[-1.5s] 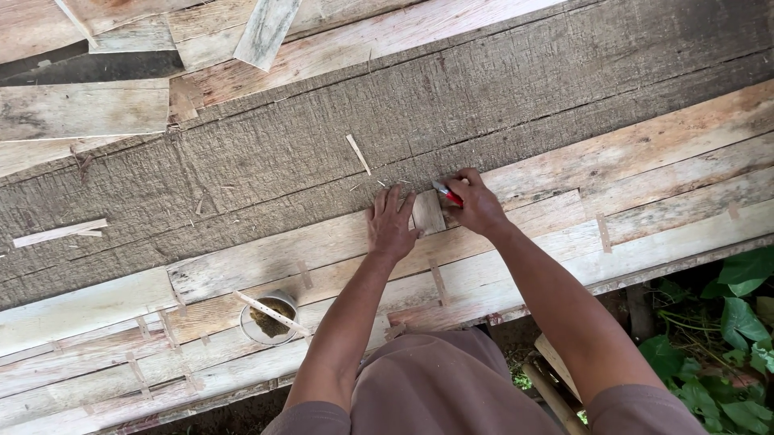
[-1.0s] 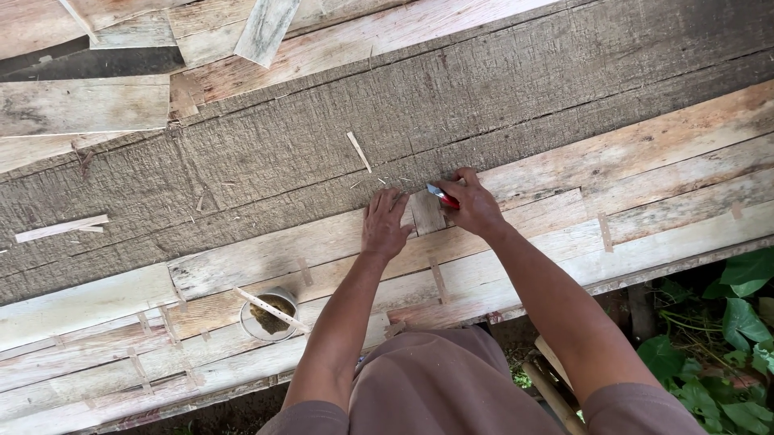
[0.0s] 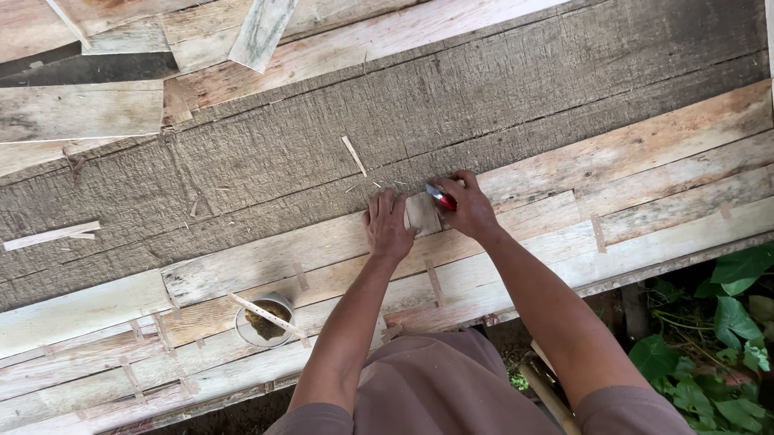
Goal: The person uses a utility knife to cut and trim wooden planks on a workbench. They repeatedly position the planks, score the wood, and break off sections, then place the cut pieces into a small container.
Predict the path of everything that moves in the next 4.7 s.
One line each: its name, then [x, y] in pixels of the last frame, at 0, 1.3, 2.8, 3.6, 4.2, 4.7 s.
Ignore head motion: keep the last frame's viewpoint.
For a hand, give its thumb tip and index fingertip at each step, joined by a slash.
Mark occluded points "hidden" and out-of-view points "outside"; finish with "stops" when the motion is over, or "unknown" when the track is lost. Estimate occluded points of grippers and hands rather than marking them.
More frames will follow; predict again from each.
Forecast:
red utility knife: [441, 198] [441, 197] [440, 197] [440, 200] [438, 205] [469, 218]
left hand: [416, 230]/[406, 195] [418, 212]/[406, 201] [416, 211]/[405, 200] [415, 212]/[405, 202] [414, 213]/[404, 202] [389, 247]/[379, 225]
right hand: [438, 207]/[432, 179] [437, 212]/[436, 185] [435, 210]/[435, 187] [435, 210]/[434, 188] [433, 211]/[431, 190] [453, 227]/[464, 202]

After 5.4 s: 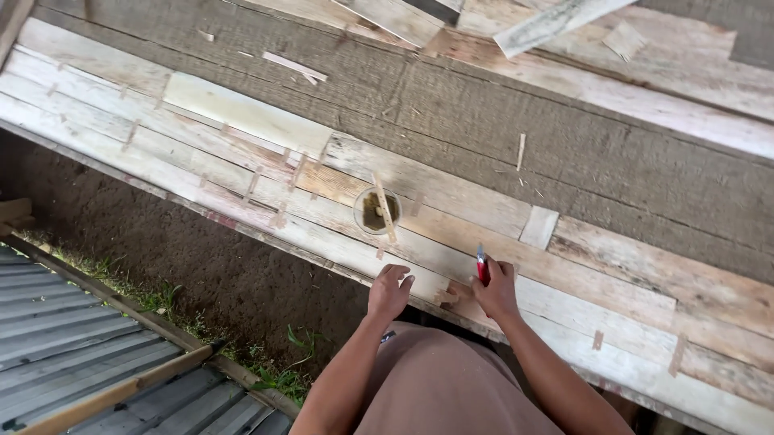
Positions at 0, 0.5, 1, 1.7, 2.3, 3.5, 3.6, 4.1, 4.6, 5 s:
red utility knife: [483, 267] [428, 223] hidden hidden [414, 238] stops
plastic cup with brown contents: [377, 210] [377, 210] [377, 210] [396, 220] [452, 213] [448, 196] stops
strip of brown paper tape: [385, 208] [385, 208] [385, 208] [398, 224] [523, 268] [546, 251] [544, 251] [544, 245] [496, 218] [516, 211]
left hand: [412, 280]/[409, 273] [362, 252]/[359, 252] [338, 221]/[336, 208] [371, 235]/[367, 229] [432, 230]/[427, 223] [504, 270]/[514, 240] [505, 269]/[514, 240] [503, 271]/[513, 241] [496, 275]/[504, 247] [497, 261]/[509, 242]
right hand: [472, 278]/[485, 260] [416, 231]/[431, 217] [397, 214]/[410, 217] [402, 243]/[408, 242] [517, 289]/[513, 289] [549, 273]/[548, 279] [548, 274]/[548, 278] [548, 269]/[550, 272] [508, 233]/[512, 238] [519, 232]/[522, 237]

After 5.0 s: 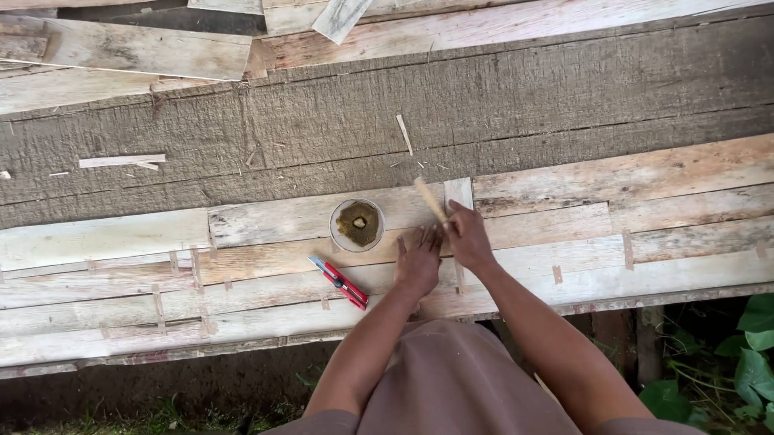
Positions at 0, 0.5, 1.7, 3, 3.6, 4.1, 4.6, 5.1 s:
strip of brown paper tape: [432, 202] [442, 228] [419, 244] [419, 248] [425, 239] [426, 234] [428, 239] [434, 250]
left hand: [438, 261]/[441, 235] [424, 212]/[426, 194] [422, 186]/[425, 184] [420, 189]/[421, 182] [419, 192]/[423, 186] [420, 193]/[423, 186] [422, 192]/[423, 186] [432, 223]/[442, 196]
right hand: [443, 224]/[449, 226] [448, 245]/[450, 239] [443, 255]/[441, 249] [441, 262]/[442, 257] [447, 252]/[450, 250] [445, 244]/[448, 242] [448, 247]/[448, 246] [452, 261]/[447, 253]

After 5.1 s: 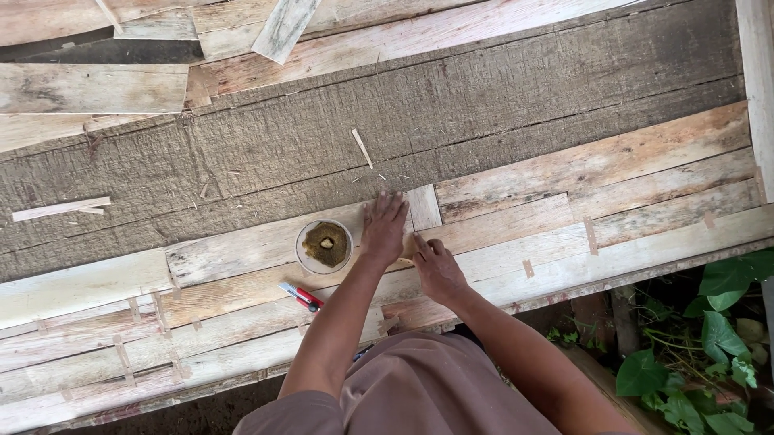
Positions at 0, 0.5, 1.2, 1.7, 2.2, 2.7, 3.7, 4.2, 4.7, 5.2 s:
strip of brown paper tape: [405, 260] [405, 257] [420, 255] [436, 248] [450, 241] [528, 231] [541, 219] [372, 252] [321, 265] [323, 261]
left hand: [400, 232]/[406, 204] [405, 232]/[404, 201] [418, 236]/[420, 207] [420, 235]/[418, 205] [419, 234]/[419, 202] [490, 259]/[499, 229] [484, 250]/[487, 227] [344, 282]/[342, 276] [331, 295]/[323, 269] [344, 295]/[333, 261]
right hand: [424, 268]/[418, 261] [424, 270]/[418, 262] [430, 268]/[418, 253] [458, 256]/[457, 239] [472, 252]/[471, 241] [536, 252]/[537, 255] [550, 245]/[551, 237] [395, 265]/[396, 266] [341, 274]/[351, 272] [346, 267]/[354, 262]

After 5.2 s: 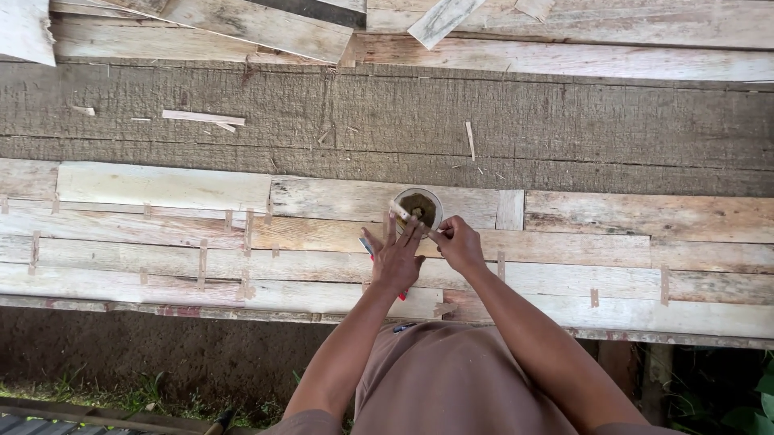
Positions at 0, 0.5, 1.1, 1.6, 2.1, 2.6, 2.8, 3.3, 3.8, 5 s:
strip of brown paper tape: [414, 221] [417, 223] [416, 222] [416, 218] [416, 211] [425, 221] [446, 235] [570, 262] [663, 287] [661, 256]
left hand: [422, 259]/[422, 225] [418, 256]/[408, 221] [421, 256]/[418, 229] [429, 253]/[423, 220] [435, 254]/[432, 218] [420, 243]/[430, 218] [420, 244]/[431, 220] [508, 259]/[501, 251] [656, 255]/[645, 246] [652, 231]/[648, 228]
right hand: [435, 232]/[442, 230] [437, 233]/[441, 230] [440, 234]/[440, 226] [435, 230]/[441, 228] [438, 222]/[446, 220] [441, 228]/[444, 237] [466, 240]/[466, 248] [582, 279]/[577, 282] [676, 315]/[671, 318] [672, 285]/[663, 292]

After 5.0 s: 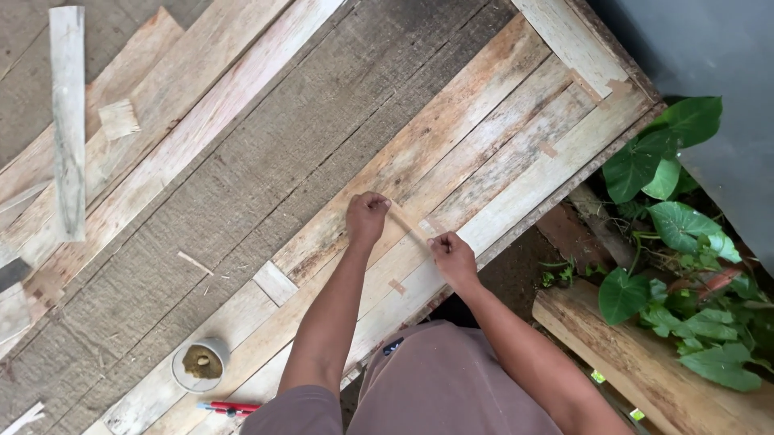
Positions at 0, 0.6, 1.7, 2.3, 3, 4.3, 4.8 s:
strip of brown paper tape: [409, 221] [408, 215] [424, 227] [431, 226] [413, 218] [407, 213] [408, 214]
left hand: [389, 204]/[385, 203] [389, 199]/[385, 201] [426, 179]/[403, 157] [442, 190]/[420, 160] [425, 225]/[390, 189] [394, 196]/[355, 174] [394, 194]/[353, 173]
right hand: [430, 244]/[433, 251] [425, 236]/[430, 243] [427, 236]/[432, 243] [433, 236]/[438, 242] [429, 236]/[435, 243] [420, 228]/[437, 217] [417, 227]/[435, 217]

